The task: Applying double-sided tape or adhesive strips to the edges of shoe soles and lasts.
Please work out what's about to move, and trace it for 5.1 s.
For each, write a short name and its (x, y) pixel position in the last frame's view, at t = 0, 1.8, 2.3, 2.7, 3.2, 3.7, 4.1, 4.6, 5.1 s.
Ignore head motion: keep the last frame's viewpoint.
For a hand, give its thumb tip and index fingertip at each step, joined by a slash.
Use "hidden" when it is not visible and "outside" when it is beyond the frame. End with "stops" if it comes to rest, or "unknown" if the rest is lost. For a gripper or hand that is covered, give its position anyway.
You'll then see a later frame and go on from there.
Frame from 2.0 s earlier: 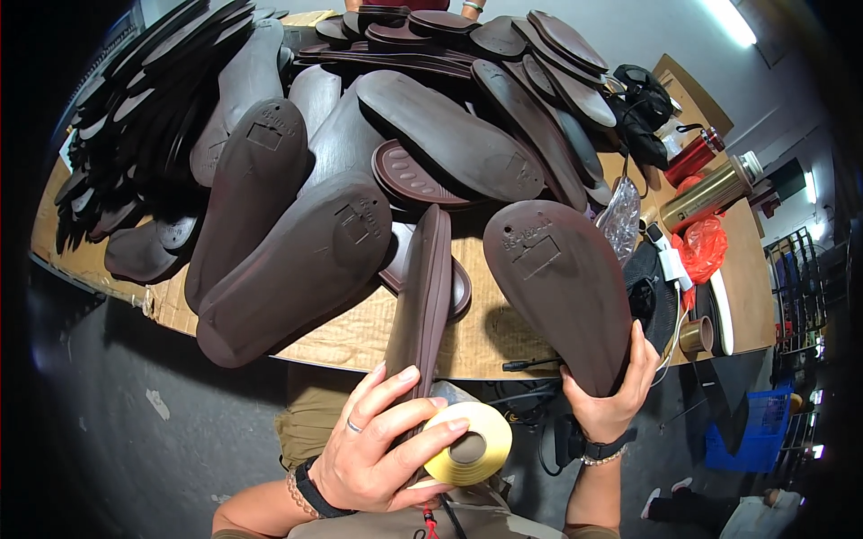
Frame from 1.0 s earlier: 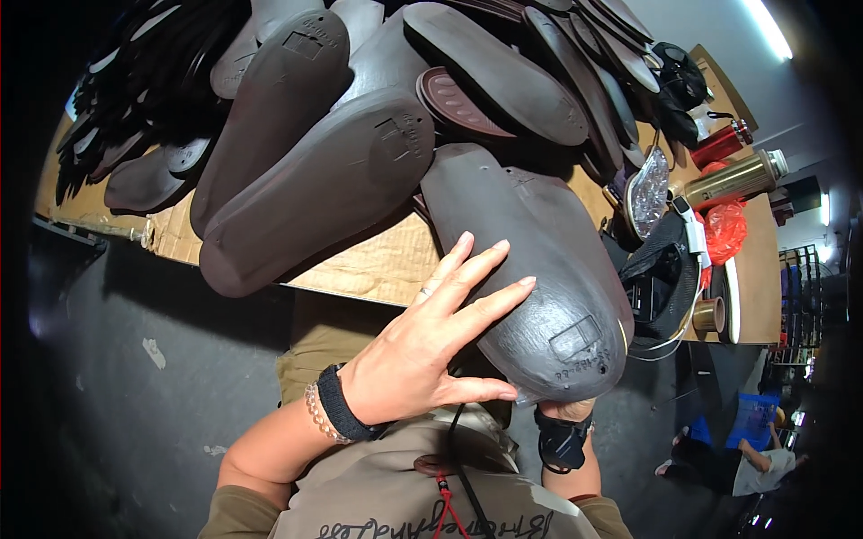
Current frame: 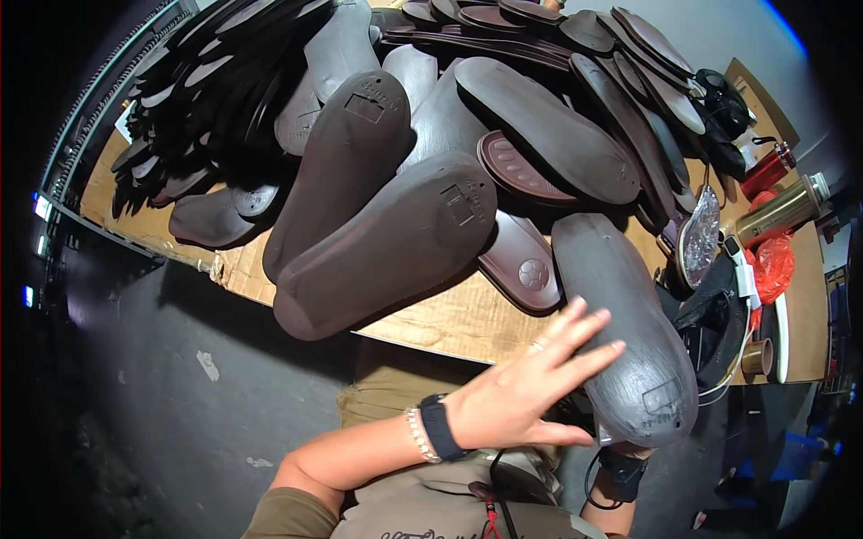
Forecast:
dark brown shoe sole: (623, 330) (614, 336) (648, 359) (647, 350) (730, 368) (716, 335) (689, 339) (681, 345) (670, 354)
yellow tape roll with clear film: hidden hidden hidden (688, 447) (719, 438) (743, 429) (735, 422) stops
dark brown shoe sole: hidden (636, 279) hidden hidden hidden (656, 275) (717, 312) stops
gray-brown shoe sole: (388, 245) (448, 59) (564, 221) (564, 221) (564, 221) (564, 221) (508, 210) (520, 129) (510, 70)
left hand: (577, 436)/(617, 338) (388, 121)/(395, 17) (562, 314)/(615, 240) (577, 306)/(625, 216) (661, 321)/(706, 244) (617, 333)/(663, 231) (463, 303)/(457, 184) (475, 209)/(476, 97) (506, 132)/(472, 54)
right hand: (671, 383)/(643, 339) (675, 397)/(676, 363) (682, 425)/(688, 396) (707, 446)/(691, 396) (774, 452)/(779, 417) (780, 413)/(775, 374) (762, 422)/(758, 386) (750, 435)/(750, 394) (727, 452)/(726, 398)

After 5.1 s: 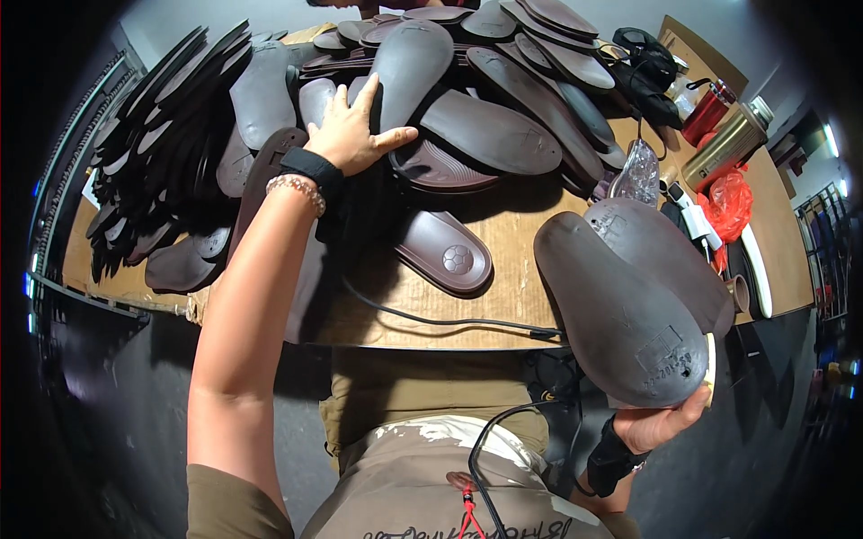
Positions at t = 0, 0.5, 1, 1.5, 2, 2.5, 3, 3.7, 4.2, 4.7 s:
dark brown shoe sole: (618, 310) (573, 332) (507, 327) (507, 329) (511, 330) (511, 330) (503, 317) (501, 315) (512, 304) (515, 302)
yellow tape roll with clear film: (708, 371) (648, 389) (553, 396) (567, 379) (568, 394) (575, 384) (533, 381) (566, 342) stops
gray-brown shoe sole: (402, 81) (378, 114) stops
left hand: (410, 138)/(370, 75) (497, 462)/(511, 324) (480, 447)/(522, 329) (481, 434)/(529, 343) (491, 432)/(531, 342) (493, 429)/(530, 338) (474, 416)/(507, 336) (479, 412)/(500, 330) (473, 400)/(494, 313) (474, 399)/(496, 313)
right hand: (705, 397)/(692, 342) (628, 412)/(636, 337) (482, 434)/(564, 334) (506, 407)/(591, 323) (497, 414)/(600, 332) (510, 401)/(602, 334) (495, 417)/(550, 327) (511, 367)/(599, 305) (523, 356)/(599, 303) (525, 352)/(596, 302)

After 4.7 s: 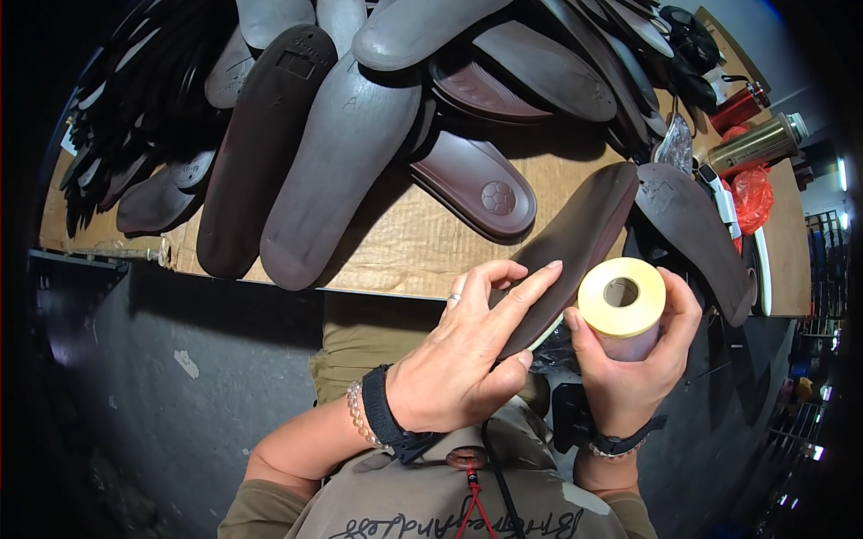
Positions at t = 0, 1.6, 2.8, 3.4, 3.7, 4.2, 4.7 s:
dark brown shoe sole: (569, 256) (572, 244) (553, 264) (551, 262) (552, 260) (530, 279) (541, 283)
yellow tape roll with clear film: (622, 303) hidden (615, 285) (611, 278) (608, 273) (607, 261) (628, 254)
left hand: (511, 365)/(545, 266) (540, 331)/(532, 236) (521, 357)/(512, 254) (526, 357)/(512, 254) (524, 347)/(511, 251) (546, 295)/(505, 237) (554, 314)/(515, 229)

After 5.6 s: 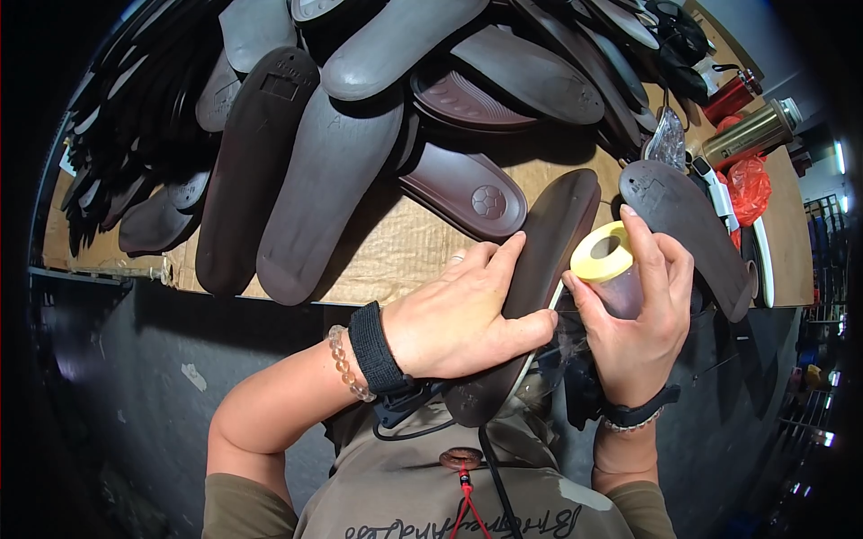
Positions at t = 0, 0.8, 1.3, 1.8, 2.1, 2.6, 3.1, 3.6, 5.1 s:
dark brown shoe sole: (530, 290) (522, 299) (512, 328) (515, 328) (505, 341) (506, 338) (502, 336) (502, 338) (490, 346)
yellow tape roll with clear film: (608, 259) (610, 257) (610, 259) (604, 263) (605, 255) (608, 253) (626, 242) (615, 229) (611, 269)
left hand: (547, 322)/(504, 238) (571, 290)/(515, 213) (540, 339)/(503, 247) (547, 336)/(507, 245) (560, 311)/(514, 231) (552, 291)/(515, 215) (548, 292)/(523, 209) (551, 293)/(526, 208) (529, 315)/(559, 195)
right hand: (578, 281)/(629, 209) (591, 286)/(620, 195) (575, 288)/(630, 215) (575, 289)/(619, 223) (574, 281)/(625, 203) (573, 278)/(630, 203) (597, 275)/(634, 195) (589, 251)/(636, 186) (574, 314)/(636, 214)

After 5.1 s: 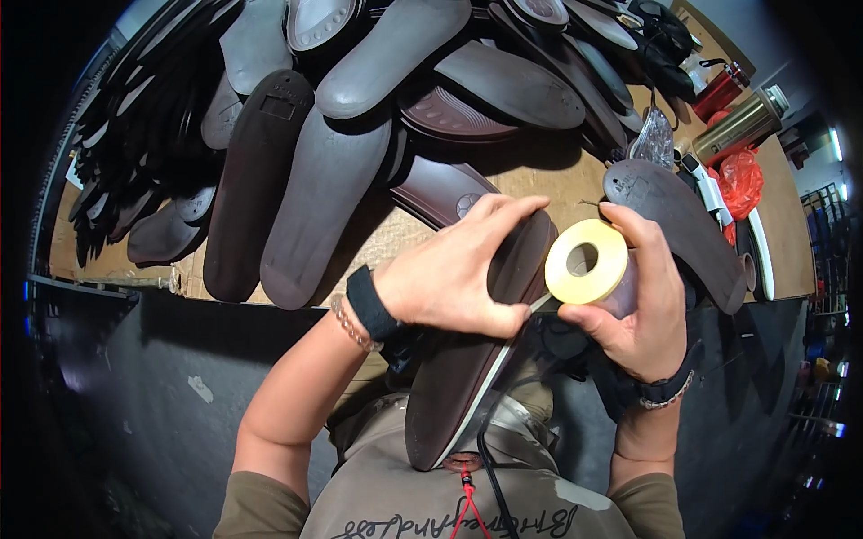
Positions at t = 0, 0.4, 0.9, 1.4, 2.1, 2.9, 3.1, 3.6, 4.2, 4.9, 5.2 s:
dark brown shoe sole: (479, 344) (478, 354) (475, 358) (475, 358) (485, 359) (711, 292) (726, 288) (599, 250) (598, 255) (599, 271) (588, 279)
yellow tape roll with clear film: (591, 264) (604, 247) (599, 247) (595, 254) (613, 221) hidden hidden (778, 237) (801, 215) (753, 137) (734, 155)
left hand: (515, 313)/(541, 197) (513, 328)/(536, 203) (513, 329)/(533, 206) (531, 309)/(533, 218) (542, 321)/(551, 222) (615, 363)/(759, 160) (633, 344)/(797, 134) (576, 326)/(684, 123) (575, 339)/(681, 149) (578, 355)/(677, 147) (573, 377)/(633, 130)
right hand: (557, 310)/(612, 208) (565, 279)/(634, 201) (563, 277)/(626, 200) (551, 295)/(614, 193) (585, 259)/(635, 166) unknown

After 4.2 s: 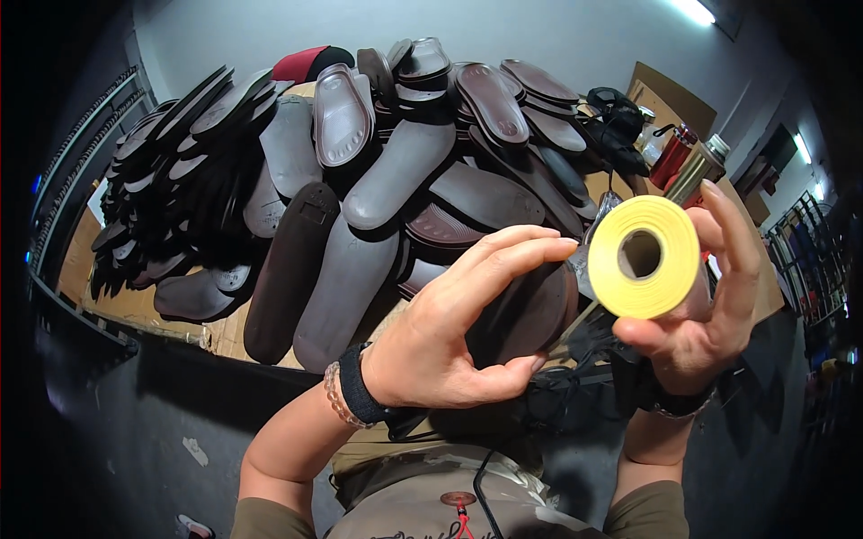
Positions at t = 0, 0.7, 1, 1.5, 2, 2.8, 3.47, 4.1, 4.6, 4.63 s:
dark brown shoe sole: (526, 313) (528, 321) (522, 326) (517, 403) (514, 388) (516, 384) (513, 393) (498, 412) (518, 408) (515, 404)
yellow tape roll with clear film: (646, 259) (622, 221) (607, 238) (628, 329) (621, 359) (660, 355) (634, 342) (600, 449) (598, 465) (595, 455)
left hand: (523, 365)/(566, 247) (527, 376)/(564, 246) (526, 390)/(539, 243) (527, 459)/(555, 344) (534, 462)/(552, 353) (518, 448)/(533, 322) (523, 454)/(550, 334) (526, 514)/(538, 403) (518, 506)/(558, 408) (516, 498)/(556, 400)
right hand: (597, 355)/(701, 184) (574, 264)/(662, 172) (556, 290)/(643, 193) (556, 431)/(680, 262) (540, 469)/(672, 276) (562, 431)/(728, 284) (549, 406)/(685, 272) (526, 490)/(652, 388) (526, 500)/(645, 418) (528, 489)/(644, 405)

